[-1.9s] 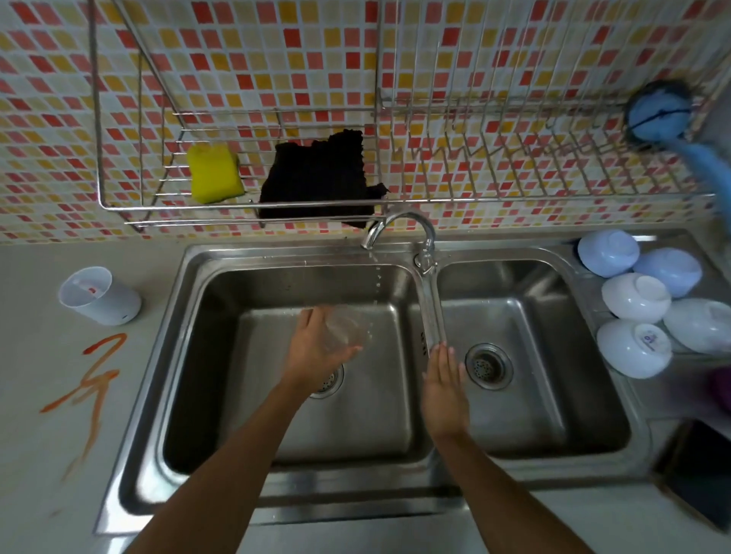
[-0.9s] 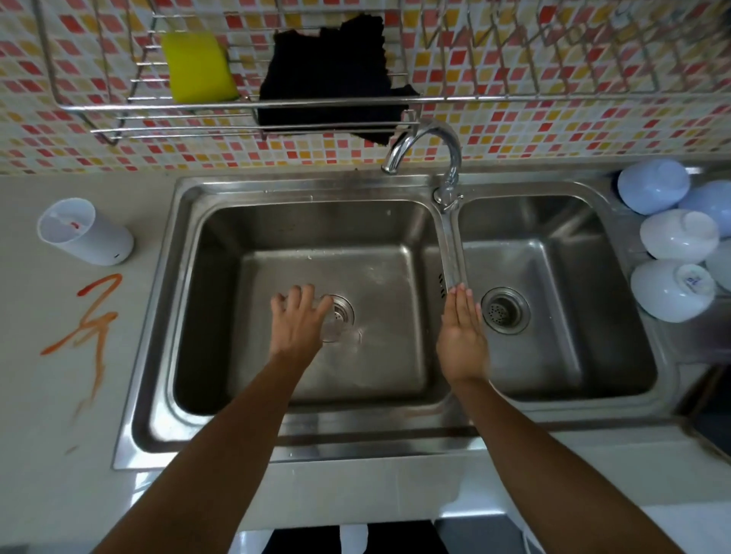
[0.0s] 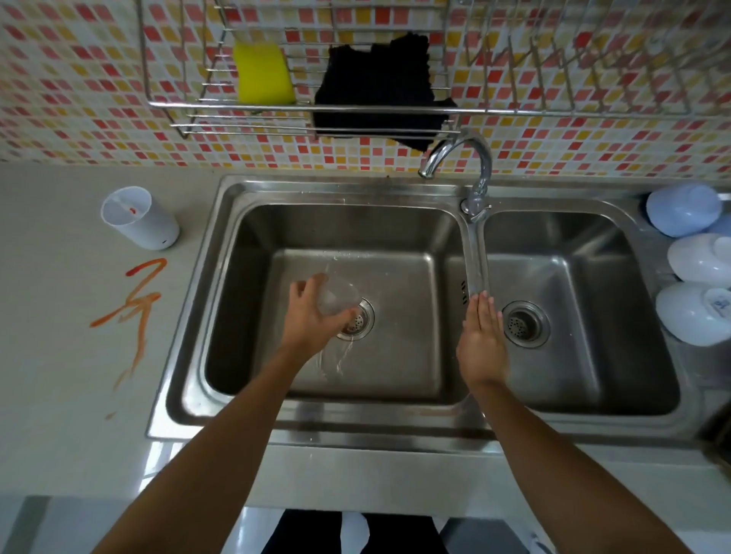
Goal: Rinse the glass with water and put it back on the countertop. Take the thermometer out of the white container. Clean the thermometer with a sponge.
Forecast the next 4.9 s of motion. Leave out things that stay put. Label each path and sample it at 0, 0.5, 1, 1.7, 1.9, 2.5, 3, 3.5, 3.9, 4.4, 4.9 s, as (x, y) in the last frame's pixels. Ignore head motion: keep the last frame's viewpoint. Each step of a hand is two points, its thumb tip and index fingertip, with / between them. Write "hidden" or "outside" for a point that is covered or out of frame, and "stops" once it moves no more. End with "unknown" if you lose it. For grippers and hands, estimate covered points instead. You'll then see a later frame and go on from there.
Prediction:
clear glass: (332, 295) (232, 287) (7, 334) (7, 341) stops
white stick thermometer: (129, 209) (129, 209) (129, 209) (129, 209) (129, 209) (129, 209) (127, 212) (88, 183) (164, 222) (258, 248) (285, 232)
yellow sponge: (264, 75) (264, 75) (264, 75) (264, 75) (264, 75) (264, 75) (264, 75) (264, 75) (264, 75) (264, 75) (244, 69)
left hand: (357, 311)/(330, 276) (265, 301)/(225, 270) (45, 337)/outside (38, 353)/outside outside (79, 187)/(94, 179) (115, 197)/(127, 187) (68, 163)/(77, 163) (145, 200)/(136, 205) (243, 242)/(243, 243) (261, 233)/(263, 237)
right hand: (471, 335)/(479, 303) (421, 328)/(433, 299) (237, 303)/(242, 276) (170, 312)/(182, 282) (156, 301)/(175, 276) (100, 237)/(140, 191) (103, 228)/(129, 188) (115, 238)/(164, 186) (225, 250)/(241, 211) (286, 165)/(281, 148) (217, 67)/(243, 54)

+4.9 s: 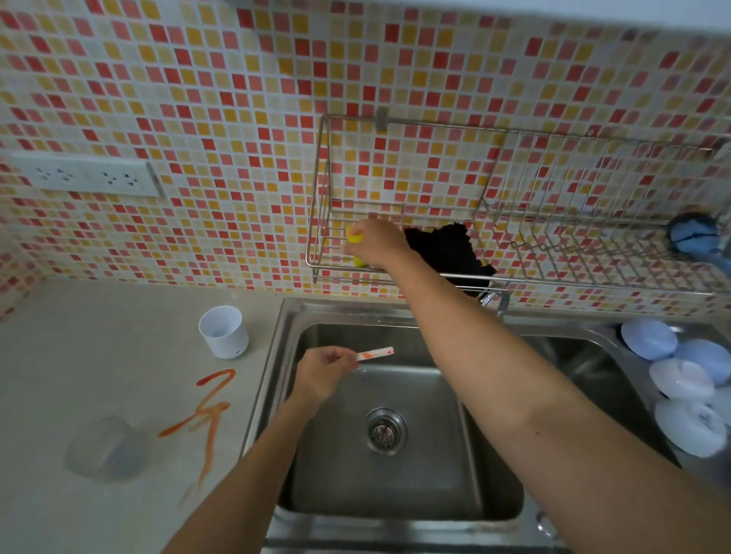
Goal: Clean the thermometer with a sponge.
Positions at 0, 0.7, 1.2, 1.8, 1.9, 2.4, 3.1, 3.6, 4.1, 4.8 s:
white stick thermometer: (375, 354) (389, 332) (400, 356) (380, 357) (390, 361) (402, 350) (395, 339) (396, 335) (397, 336) (402, 338)
yellow sponge: (355, 243) (430, 317) (418, 347) (401, 357) (414, 356) (417, 344) (410, 337) (414, 333) stops
left hand: (357, 354)/(359, 358) (372, 338)/(376, 344) (395, 355)/(399, 355) (380, 354)/(385, 368) (380, 357)/(384, 368) (392, 348)/(396, 354) (399, 341)/(398, 333) (396, 338)/(397, 329) (391, 336)/(392, 336) (401, 337)/(404, 339)
right hand: (342, 243)/(353, 234) (424, 318)/(426, 295) (413, 362)/(409, 338) (402, 372)/(395, 350) (410, 369)/(406, 346) (416, 350)/(414, 341) (411, 352)/(406, 328) (415, 349)/(406, 323) stops

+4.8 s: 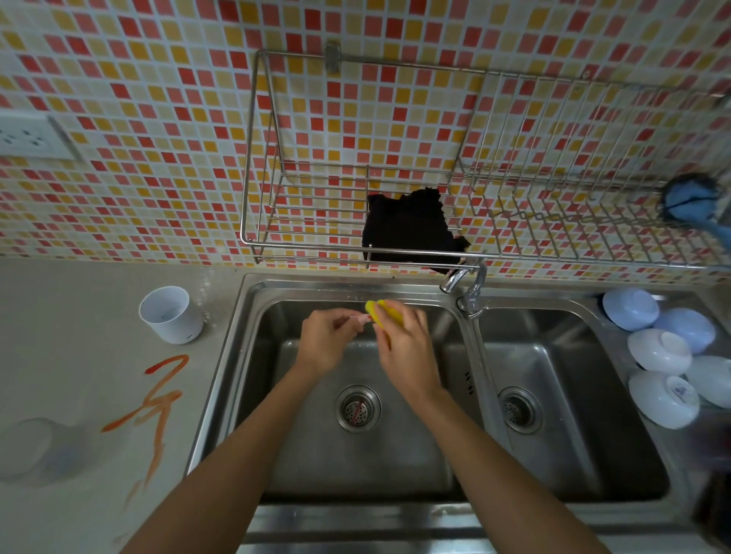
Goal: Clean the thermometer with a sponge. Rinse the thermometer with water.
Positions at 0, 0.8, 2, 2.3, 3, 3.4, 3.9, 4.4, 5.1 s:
white stick thermometer: (367, 319) (355, 315) (378, 318) (392, 319) (442, 308) (459, 298) (458, 295) (420, 306) (424, 306)
yellow sponge: (383, 312) (375, 317) (405, 313) (419, 363) (479, 309) (474, 311) (473, 311) (454, 316) (444, 324)
left hand: (363, 319)/(367, 320) (355, 313)/(361, 319) (365, 324)/(366, 318) (369, 325)/(372, 322) (421, 311)/(424, 308) (446, 303)/(451, 300) (440, 301)/(446, 298) (403, 308)/(403, 301) (409, 308)/(410, 304)
right hand: (380, 326)/(375, 301) (370, 335)/(365, 307) (402, 330)/(399, 301) (419, 379)/(415, 342) (474, 312)/(473, 306) (471, 313)/(471, 304) (467, 314)/(470, 302) (456, 302)/(454, 293) (448, 310)/(441, 295)

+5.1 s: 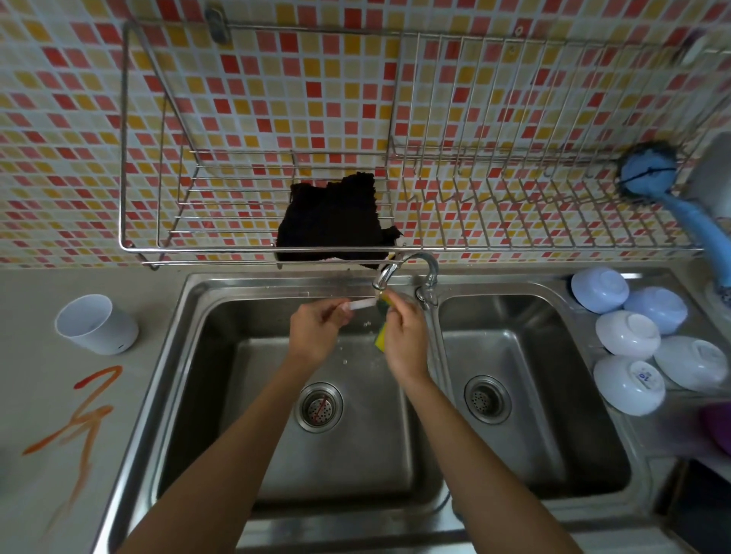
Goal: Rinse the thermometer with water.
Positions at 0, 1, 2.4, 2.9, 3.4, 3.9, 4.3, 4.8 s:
white stick thermometer: (362, 304) (378, 300) (345, 314) (331, 345) (308, 359) (248, 350) (171, 332) (132, 334)
yellow sponge: (384, 322) (438, 305) (419, 310) (382, 354) (375, 372) (290, 328) (204, 193) (215, 213)
left hand: (344, 307)/(347, 302) (359, 311)/(363, 300) (333, 319)/(335, 306) (338, 351)/(335, 342) (313, 361)/(312, 358) (223, 340)/(227, 337) (136, 322)/(145, 316) (99, 326)/(109, 320)
right hand: (387, 307)/(381, 290) (426, 303)/(429, 305) (409, 312)/(422, 307) (384, 339)/(379, 334) (372, 365)/(371, 351) (270, 322)/(294, 317) (180, 187)/(208, 182) (242, 205)/(241, 211)

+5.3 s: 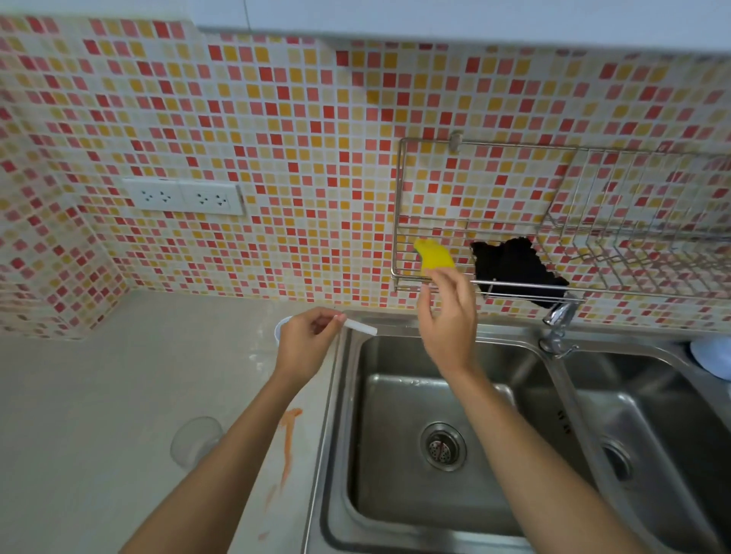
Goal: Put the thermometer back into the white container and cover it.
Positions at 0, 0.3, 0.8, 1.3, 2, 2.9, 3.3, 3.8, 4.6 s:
clear glass: (196, 443) (196, 443) (196, 443) (196, 443) (196, 443) (196, 443) (183, 457) (178, 472) hidden
white cylindrical container: (281, 330) (281, 330) (295, 340) (295, 341) (297, 339) (280, 355) (206, 407) (182, 441) (201, 439)
white stick thermometer: (359, 327) (294, 319) (282, 337) (283, 338) (288, 337) (243, 353) hidden hidden hidden
left hand: (340, 316)/(341, 314) (272, 314)/(273, 311) (272, 323)/(274, 322) (279, 326)/(281, 321) (288, 329)/(288, 314) (139, 423)/(148, 369) (204, 475)/(183, 439) (206, 481)/(192, 447) (204, 472)/(185, 431)
right hand: (426, 284)/(427, 269) (344, 363)/(362, 337) (285, 352)/(312, 316) (280, 351)/(303, 322) (279, 351)/(302, 321) (277, 343)/(291, 342) (188, 413)/(207, 363) (175, 466)/(164, 410) (203, 472)/(210, 418)

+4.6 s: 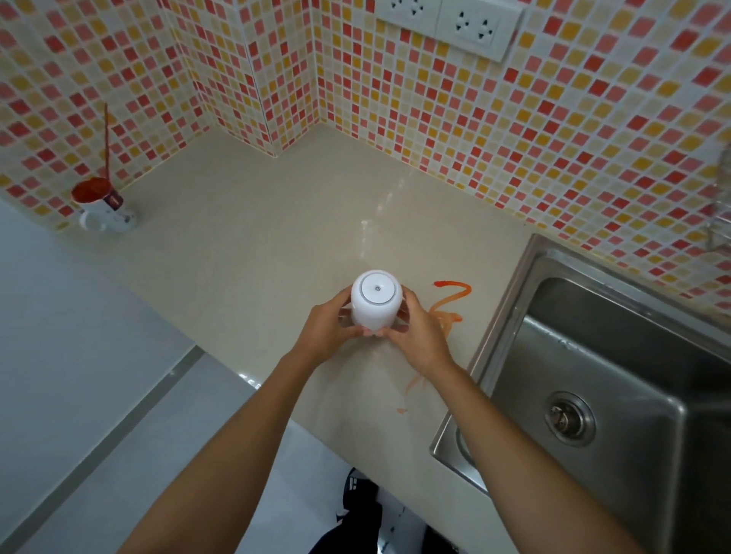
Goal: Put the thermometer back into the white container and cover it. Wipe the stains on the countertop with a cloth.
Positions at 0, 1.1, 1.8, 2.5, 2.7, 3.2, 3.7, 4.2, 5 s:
white cylindrical container: (376, 302) (382, 303) (382, 303) (382, 303) (382, 303) (382, 303) (382, 303) (382, 303) (375, 258)
black cloth: outside outside outside outside outside outside outside (563, 329) (426, 377)
left hand: (373, 333)/(363, 287) (418, 367)/(411, 361) outside outside outside outside outside (448, 287)/(400, 231) (395, 289)/(364, 241)
right hand: (373, 333)/(389, 287) (474, 357)/(487, 333) outside outside outside outside outside (586, 324)/(565, 319) (388, 395)/(402, 360)

